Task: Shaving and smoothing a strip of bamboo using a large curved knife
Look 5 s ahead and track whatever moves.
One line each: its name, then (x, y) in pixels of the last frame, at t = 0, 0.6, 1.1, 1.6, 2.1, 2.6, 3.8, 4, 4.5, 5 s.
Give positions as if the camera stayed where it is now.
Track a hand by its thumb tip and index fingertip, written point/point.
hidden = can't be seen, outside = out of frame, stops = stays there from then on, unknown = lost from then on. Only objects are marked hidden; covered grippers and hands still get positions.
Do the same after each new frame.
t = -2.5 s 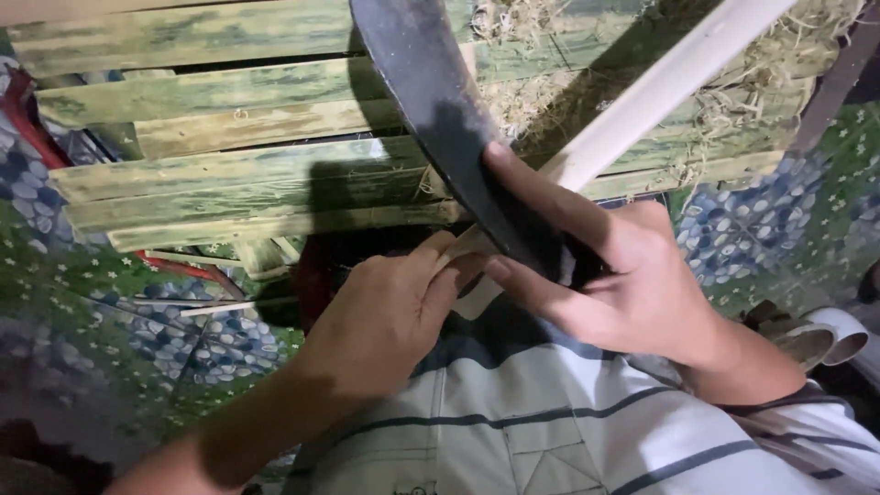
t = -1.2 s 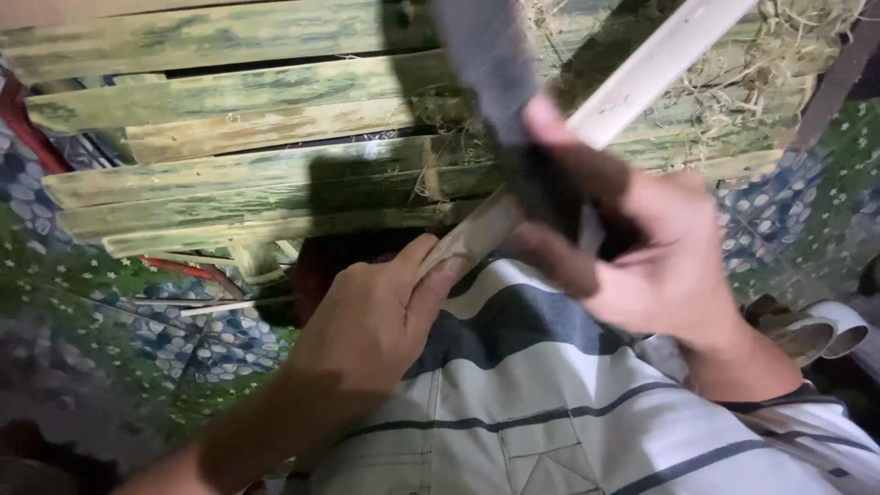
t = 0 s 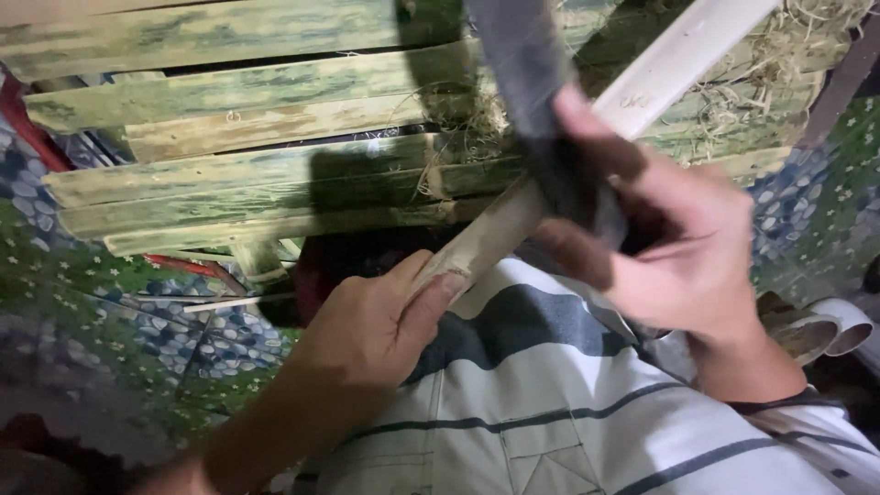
large curved dark knife: (546, 113) (621, 106) (612, 106) (624, 103) (615, 110) (503, 122) (451, 146) (462, 139) (614, 116) (445, 155)
pale bamboo strip: (523, 206) (544, 188) (542, 189) (541, 190) (540, 199) (489, 233) (461, 233) (468, 231) (484, 240) (452, 233)
left hand: (449, 291)/(451, 304) (445, 295)/(451, 311) (444, 300)/(447, 320) (448, 301)/(450, 312) (443, 306)/(448, 318) (427, 290)/(411, 298) (451, 274)/(437, 236) (455, 275)/(443, 256) (436, 301)/(402, 317) (448, 278)/(437, 256)
right hand: (548, 237)/(575, 117) (589, 202)/(636, 68) (585, 202)/(630, 69) (595, 189)/(642, 58) (588, 197)/(637, 65) (521, 236)/(531, 134) (506, 269)/(482, 145) (511, 266)/(494, 146) (585, 187)/(630, 48) (503, 278)/(479, 161)

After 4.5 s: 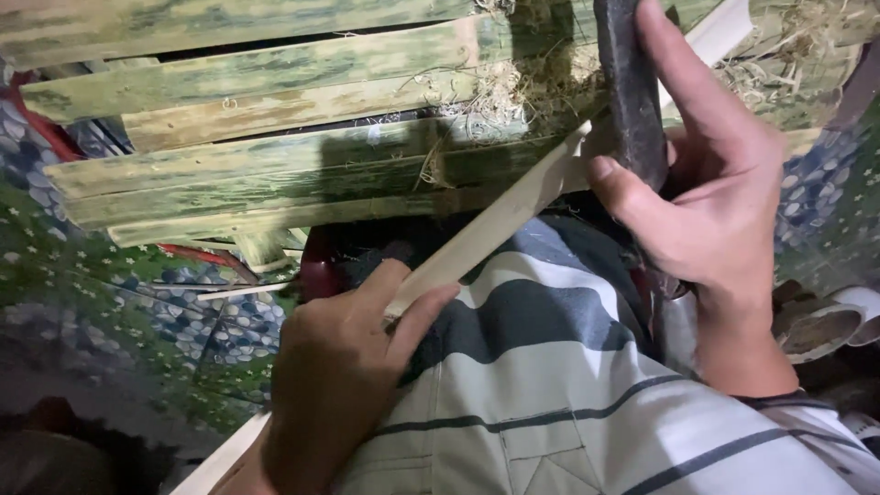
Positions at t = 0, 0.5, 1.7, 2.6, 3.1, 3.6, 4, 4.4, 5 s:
large curved dark knife: (633, 96) (452, 138) (546, 111) (569, 111) (752, 97) (797, 99) (500, 104) (480, 112) (480, 111)
pale bamboo strip: (492, 228) (458, 220) (481, 236) (476, 226) (484, 211) (440, 165) (476, 175) (478, 204) (480, 210)
left hand: (441, 291)/(406, 306) (454, 267)/(443, 245) (437, 301)/(394, 315) (432, 300)/(388, 306) (404, 337)/(369, 346) (394, 281)/(364, 281) (473, 216)/(462, 172) (478, 242)/(473, 188) (479, 251)/(466, 214)
right hand: (600, 173)/(653, 20) (511, 267)/(487, 145) (546, 226)/(566, 93) (555, 221)/(586, 96) (714, 103)/outside (761, 113)/(776, 91) (537, 236)/(540, 119) (522, 246)/(510, 119) (524, 243)/(513, 118)

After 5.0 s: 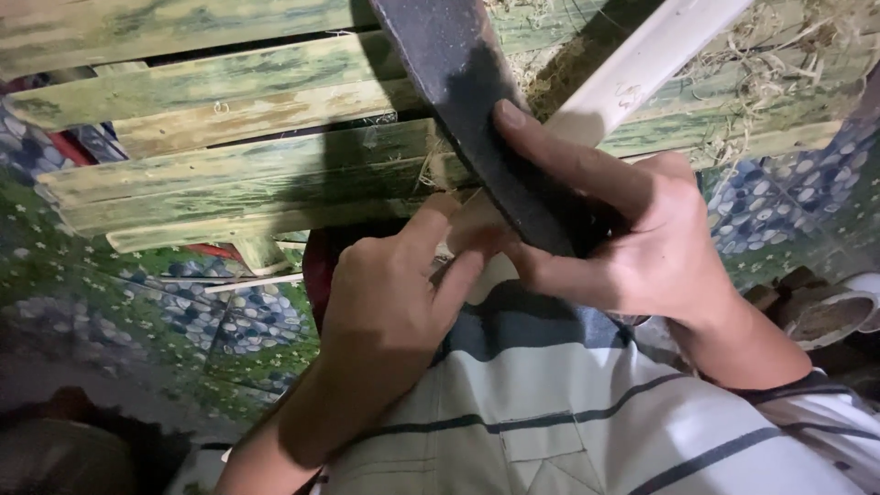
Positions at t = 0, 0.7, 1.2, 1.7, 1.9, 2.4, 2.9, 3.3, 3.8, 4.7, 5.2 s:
large curved dark knife: (476, 117) (541, 99) (606, 82) (618, 75) (496, 100) (484, 106) (573, 79) (684, 63) (729, 58) (713, 71) (740, 176)
pale bamboo strip: (477, 217) (477, 197) (484, 190) (489, 206) (459, 202) (453, 201) (472, 209) (481, 223) (475, 232) (467, 227) (477, 239)
left hand: (476, 260)/(463, 221) (416, 277)/(422, 276) (410, 272)/(415, 276) (408, 283)/(422, 290) (393, 283)/(409, 296) (390, 277)/(405, 286) (396, 289)/(410, 303) (402, 302)/(412, 317) (396, 313)/(407, 322) (388, 308)/(402, 321) (396, 315)/(408, 330)
right hand: (522, 252)/(510, 124) (538, 210)/(554, 76) (574, 184)/(614, 30) (577, 172)/(629, 19) (534, 231)/(537, 98) (526, 241)/(526, 101) (565, 192)/(605, 44) (634, 120)/outside (679, 85)/outside (670, 102)/outside (761, 33)/outside

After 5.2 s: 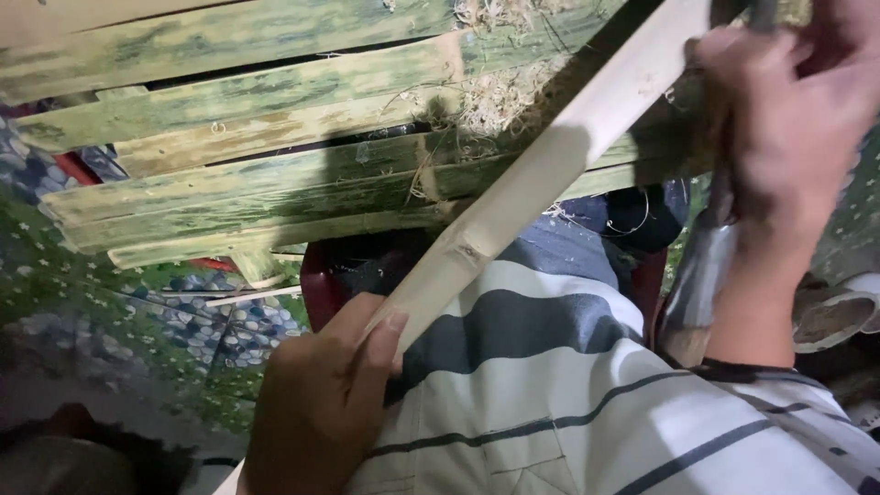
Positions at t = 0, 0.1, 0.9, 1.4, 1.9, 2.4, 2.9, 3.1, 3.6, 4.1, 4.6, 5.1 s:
large curved dark knife: (722, 179) (752, 169) (508, 120) (516, 118) (625, 91) (616, 93) (510, 125) (661, 82) (676, 83) (606, 86) (623, 82) (618, 82)
pale bamboo strip: (467, 247) (474, 248) (490, 186) (492, 173) (512, 173) (523, 157) (490, 174) (525, 164) (512, 167) (491, 162) (497, 158) (494, 165)
left hand: (390, 324)/(402, 338) (392, 324)/(403, 339) (446, 237)/(457, 271) (441, 232)/(458, 264) (442, 236)/(454, 269) (452, 212)/(455, 253) (441, 209)/(448, 246) (449, 220)/(455, 253) (437, 223)/(439, 275) (423, 221)/(433, 266) (428, 215)/(431, 267) (423, 218)/(428, 272)
right hand: (735, 41)/outside (793, 10)/(766, 25) (538, 246)/(541, 140) (537, 237)/(540, 123) (599, 179)/(655, 38) (587, 179)/(637, 34) (535, 238)/(543, 126) (609, 154)/(668, 13) (626, 135)/(699, 3) (575, 177)/(624, 28) (584, 151)/(645, 6) (571, 165)/(629, 22)

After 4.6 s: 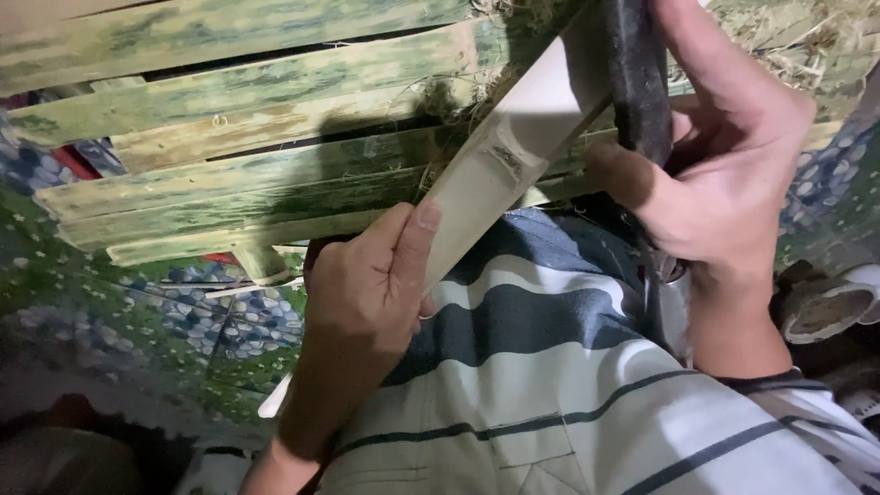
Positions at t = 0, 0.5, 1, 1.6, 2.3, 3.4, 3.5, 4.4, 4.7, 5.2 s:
large curved dark knife: (639, 80) (636, 81) (644, 76) (590, 84) (687, 74) (676, 79) (639, 82) (661, 67) (709, 58) (691, 73)
pale bamboo strip: (505, 159) (500, 167) (506, 171) (503, 166) (515, 173) (504, 183) (501, 178) (508, 171) (508, 178) (499, 186)
left hand: (431, 219)/(434, 273) (425, 223)/(430, 278) (430, 227)/(440, 271) (429, 229)/(438, 275) (436, 236)/(442, 282) (430, 241)/(444, 284) (429, 238)/(444, 281) (437, 234)/(462, 260) (439, 238)/(463, 261) (433, 241)/(458, 271)
right hand: (594, 152)/outside (581, 167)/(651, 16) (596, 163)/(674, 3) (574, 185)/(626, 28) (624, 124)/outside (608, 148)/outside (597, 168)/(681, 2) (616, 135)/outside (651, 85)/outside (644, 108)/outside

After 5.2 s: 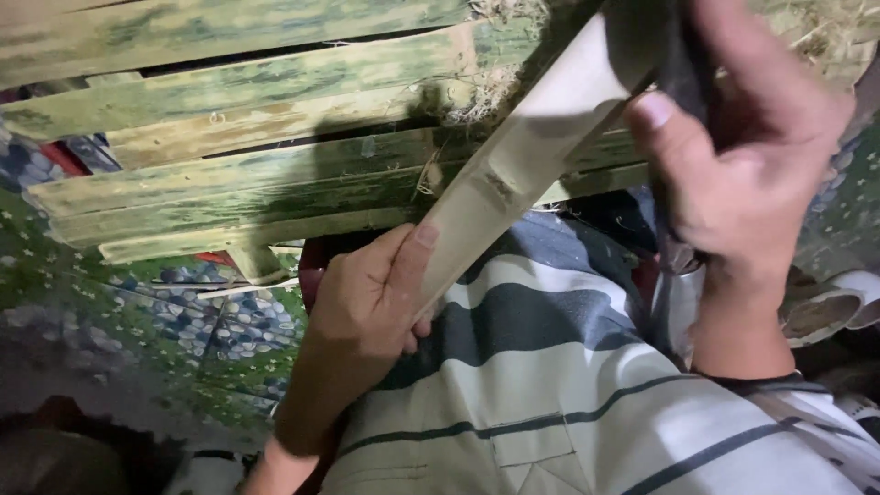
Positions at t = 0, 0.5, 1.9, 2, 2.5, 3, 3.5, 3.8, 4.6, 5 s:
large curved dark knife: (685, 76) (646, 84) (671, 74) (655, 75) (676, 68) (699, 69) (710, 69) (757, 45) (745, 151) (759, 146)
pale bamboo strip: (498, 186) (485, 187) (475, 196) (472, 193) (474, 192) (478, 198) (479, 196) (490, 207) (501, 218) (499, 223)
left hand: (433, 240)/(457, 270) (422, 243)/(446, 283) (414, 251)/(443, 280) (414, 250)/(441, 278) (416, 248)/(445, 284) (418, 251)/(448, 287) (421, 253)/(449, 280) (425, 258)/(454, 291) (432, 273)/(455, 310) (434, 272)/(449, 319)
right hand: (639, 110)/outside (606, 137)/(662, 17) (624, 118)/outside (615, 129)/outside (638, 107)/outside (635, 107)/outside (662, 93)/outside (707, 53)/outside (778, 4)/outside outside/(781, 9)

